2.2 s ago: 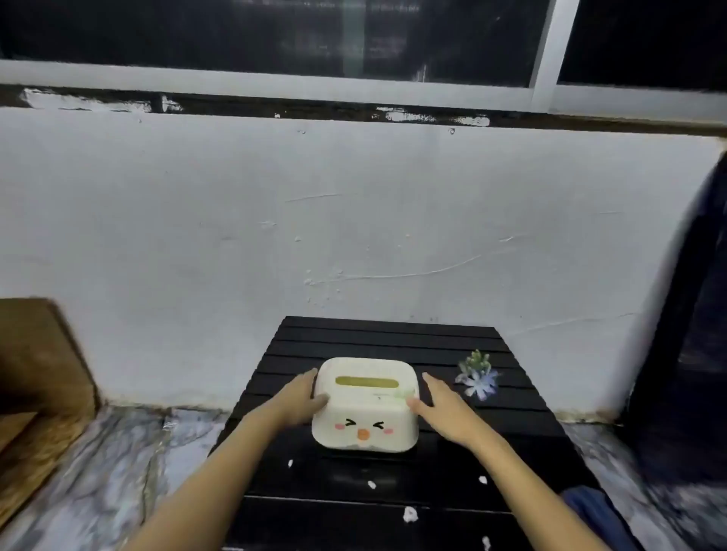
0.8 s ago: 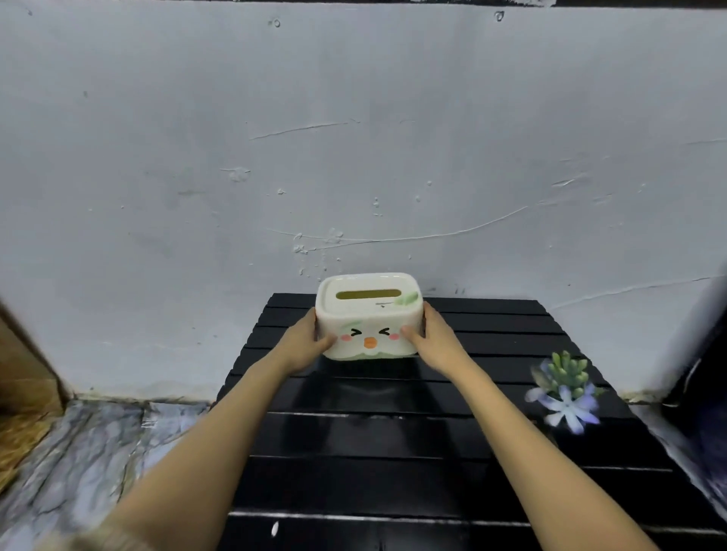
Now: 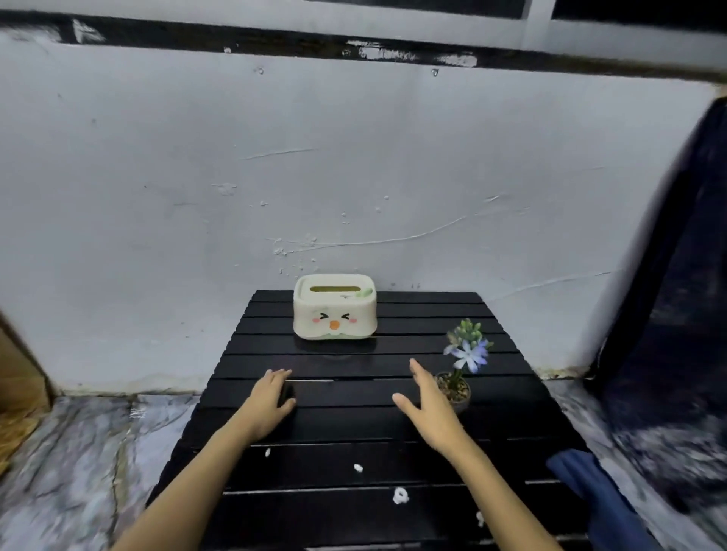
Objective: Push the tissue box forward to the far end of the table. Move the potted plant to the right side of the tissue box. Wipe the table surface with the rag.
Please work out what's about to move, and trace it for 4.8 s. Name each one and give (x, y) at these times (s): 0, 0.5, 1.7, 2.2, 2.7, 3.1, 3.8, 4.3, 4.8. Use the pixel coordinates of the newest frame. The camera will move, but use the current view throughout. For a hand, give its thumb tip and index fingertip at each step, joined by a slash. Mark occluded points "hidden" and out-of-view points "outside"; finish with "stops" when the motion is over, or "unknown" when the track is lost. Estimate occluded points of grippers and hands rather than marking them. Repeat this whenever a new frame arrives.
small potted plant with blue flower: (459, 371) (459, 371) (425, 312) (409, 298) stops
blue rag: (600, 500) (600, 500) (600, 500) (600, 500) (600, 500) (600, 500) (570, 473) (394, 482) (487, 440)
left hand: (295, 398)/(289, 369) (279, 406)/(280, 380) (280, 402)/(281, 375) (282, 400)/(282, 371) (277, 418)/(274, 386) (259, 457)/(261, 419) (217, 514)/(228, 474) (216, 511)/(227, 472) (212, 509)/(224, 470)
right hand: (388, 390)/(410, 356) (449, 429)/(471, 390) (408, 340)/(430, 321) (395, 322)/(416, 308) (423, 378)/(442, 347) (498, 448)/(512, 406) (574, 477)/(588, 462) (401, 489)/(412, 466) (495, 430)/(491, 421)

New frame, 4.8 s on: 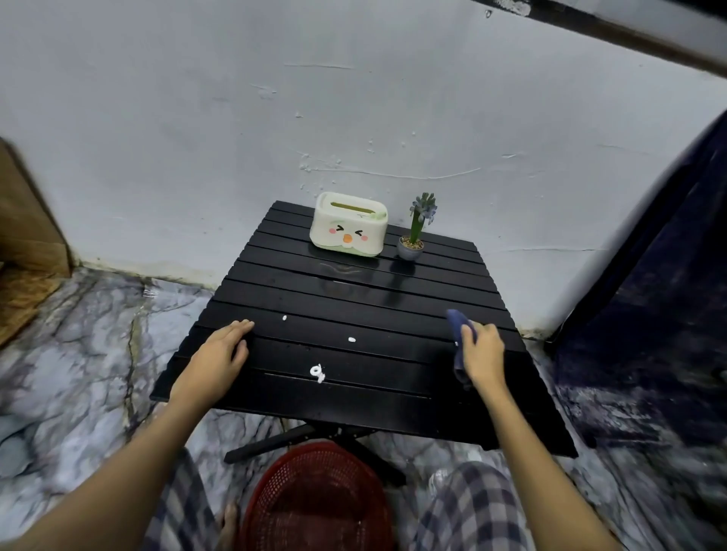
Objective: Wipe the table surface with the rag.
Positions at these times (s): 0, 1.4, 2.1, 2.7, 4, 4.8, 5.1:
blue rag: (459, 341) (318, 391) (324, 407) (323, 304) (484, 366) (273, 416) (380, 381)
large white paper scrap: (316, 370) (316, 408) (308, 467) hidden hidden hidden hidden
small white paper scrap: (321, 377) (325, 410) hidden hidden hidden hidden hidden
right hand: (468, 330)/(465, 326) (319, 371)/(306, 375) (318, 392)/(301, 388) (329, 296)/(324, 290) (481, 368)/(491, 361) (273, 422)/(266, 388) (372, 377)/(369, 350)

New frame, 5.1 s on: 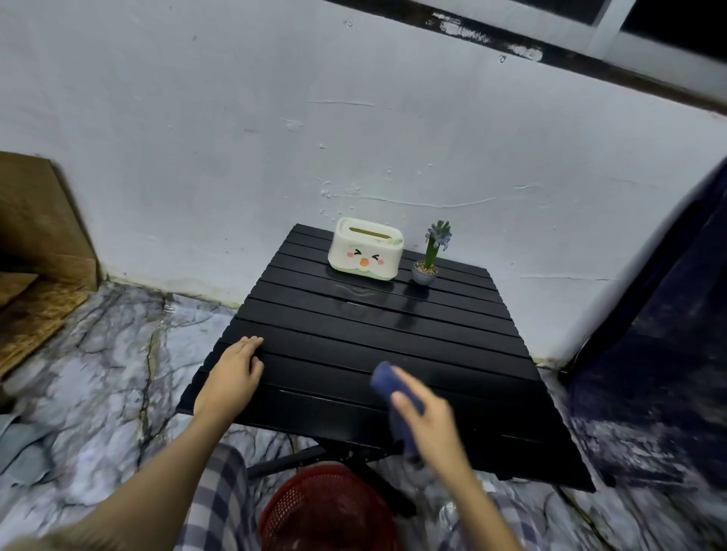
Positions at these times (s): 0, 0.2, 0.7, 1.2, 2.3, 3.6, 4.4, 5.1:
blue rag: (394, 403) (460, 370) (292, 330) (350, 302) (331, 392) (434, 420) (526, 398) (523, 386)
left hand: (255, 356)/(260, 336) (252, 353)/(259, 334) (242, 348)/(251, 326) (246, 338)/(248, 320) (244, 334)/(246, 317) (301, 357)/(306, 343) (302, 358)/(308, 345) (306, 361)/(309, 344)
right hand: (388, 399)/(386, 372) (462, 374)/(465, 357) (292, 335)/(294, 315) (351, 304)/(358, 292) (338, 400)/(332, 372) (436, 429)/(434, 400) (533, 412)/(537, 394) (525, 402)/(533, 387)

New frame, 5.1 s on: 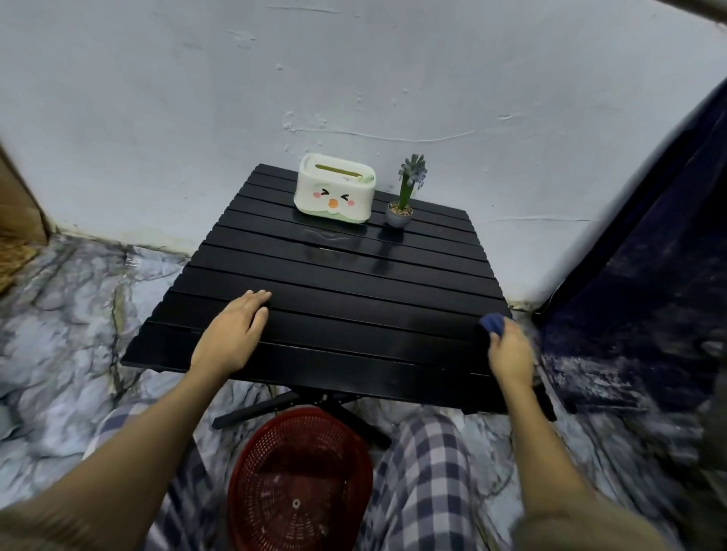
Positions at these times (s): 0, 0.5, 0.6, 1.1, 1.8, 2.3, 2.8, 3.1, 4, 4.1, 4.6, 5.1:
blue rag: (494, 326) (475, 342) (475, 321) (429, 344) (365, 304) (241, 351) (277, 309) (431, 307) (490, 345) (502, 342) (505, 339) (521, 361)
left hand: (265, 308)/(270, 291) (264, 310)/(271, 293) (265, 311)/(271, 293) (255, 307)/(263, 291) (221, 293)/(235, 280) (199, 267)/(211, 257) (214, 293)/(223, 281) (216, 290)/(222, 275) (219, 293)/(224, 278) (219, 294)/(224, 279) (217, 296)/(222, 278) (217, 286)/(224, 266)
right hand: (495, 342)/(504, 327) (475, 358)/(482, 341) (478, 333)/(487, 322) (428, 356)/(435, 335) (371, 316)/(378, 297) (256, 358)/(247, 330) (287, 317)/(288, 293) (432, 312)/(435, 295) (493, 357)/(502, 337) (505, 352)/(515, 336) (508, 352)/(523, 338) (476, 316)/(494, 299)

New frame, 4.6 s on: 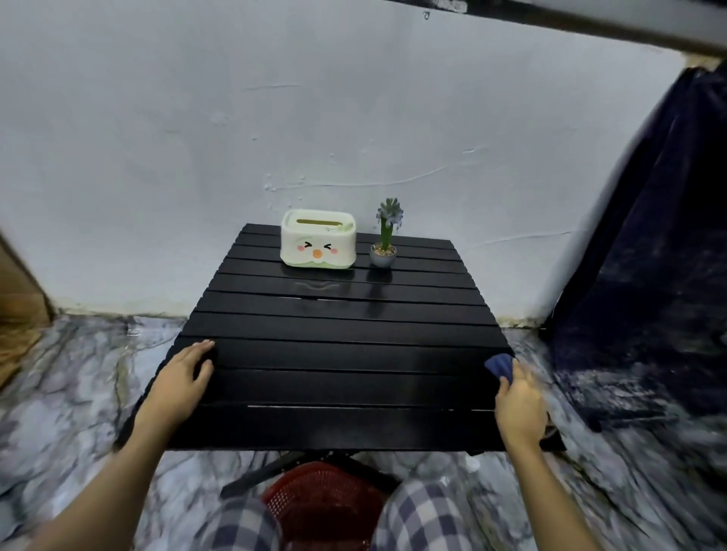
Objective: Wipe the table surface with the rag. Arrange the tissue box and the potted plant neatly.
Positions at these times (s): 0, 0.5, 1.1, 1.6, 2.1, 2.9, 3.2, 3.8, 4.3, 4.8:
white tissue box with cartoon face: (318, 240) (318, 240) (318, 240) (320, 241) (316, 270) (312, 292) stops
small potted plant with blue flower: (386, 236) (386, 236) (386, 236) (386, 236) (386, 236) (386, 236) (386, 236) (391, 241) (404, 286) (403, 286)
blue rag: (502, 368) (525, 395) stops
left hand: (208, 363)/(212, 344) (207, 353)/(213, 332) (276, 252)/(270, 227) (287, 254)/(286, 232) (280, 293)/(278, 267) (240, 325)/(237, 299) (242, 322)/(241, 298) (240, 322)/(238, 298) stops
right hand: (507, 382)/(519, 364) (467, 350)/(483, 329) (364, 248)/(360, 226) (370, 250)/(359, 235) (371, 272)/(358, 252) (384, 285)/(397, 264) (377, 271)/(402, 250) (374, 264)/(397, 257) (385, 314)/(409, 299) (392, 328)/(426, 297)

